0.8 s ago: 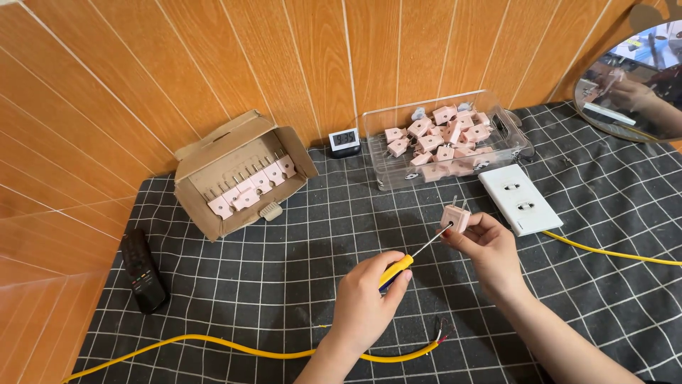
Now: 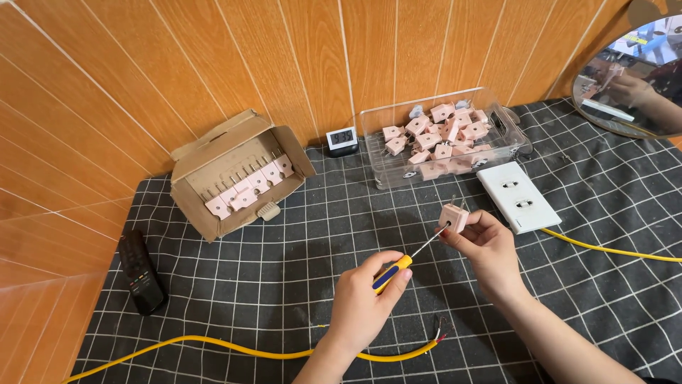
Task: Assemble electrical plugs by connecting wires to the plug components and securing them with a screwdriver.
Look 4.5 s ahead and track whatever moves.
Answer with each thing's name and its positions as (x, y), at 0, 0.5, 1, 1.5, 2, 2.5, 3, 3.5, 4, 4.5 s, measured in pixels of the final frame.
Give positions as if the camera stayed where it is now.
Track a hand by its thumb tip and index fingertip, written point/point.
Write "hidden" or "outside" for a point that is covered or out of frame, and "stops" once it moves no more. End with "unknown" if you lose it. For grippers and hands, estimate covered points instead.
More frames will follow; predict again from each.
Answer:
yellow and blue screwdriver: (400, 266) (400, 266) (400, 266) (399, 265) (391, 259) (376, 255) (370, 262) (364, 270) stops
pink two-pin plug: (453, 218) (453, 218) (453, 219) (452, 219) (442, 224) (461, 214) (404, 258) (265, 154) (264, 147) (263, 140)
left hand: (408, 272)/(403, 258) (409, 273)/(404, 259) (408, 273)/(403, 260) (407, 271)/(403, 261) (387, 264)/(397, 248) (376, 259)/(377, 244) (402, 271)/(402, 251) (258, 165)/(253, 155) (265, 171)/(270, 156) (268, 169)/(269, 155)
right hand: (446, 233)/(457, 228) (445, 234)/(458, 229) (443, 236)/(458, 231) (443, 236)/(459, 232) (440, 240)/(447, 231) (453, 226)/(460, 219) (412, 275)/(403, 252) (412, 268)/(402, 247) (411, 268)/(403, 256) (408, 266)/(401, 257)

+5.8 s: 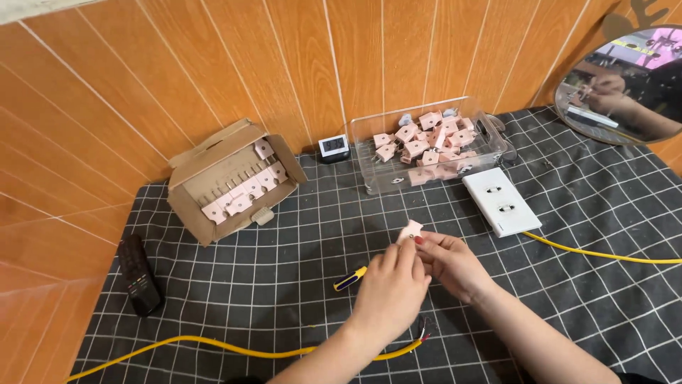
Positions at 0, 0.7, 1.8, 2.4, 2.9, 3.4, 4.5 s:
yellow and blue screwdriver: (359, 273) (343, 241) (356, 257) (354, 252) (365, 253) (368, 249) (355, 254)
pink two-pin plug: (410, 231) (424, 224) (430, 235) (420, 229) (427, 224) (426, 227) (418, 229)
left hand: (427, 276)/(414, 251) (346, 241)/(344, 238) (362, 263)/(363, 249) (360, 259)/(360, 244) (365, 259)/(370, 246) (363, 264)/(374, 245) (348, 245)/(359, 246)
right hand: (418, 240)/(404, 240) (440, 231)/(417, 225) (430, 236)/(421, 227) (436, 228)/(412, 228) (443, 224)/(421, 218) (439, 235)/(434, 230) (427, 242)/(425, 233)

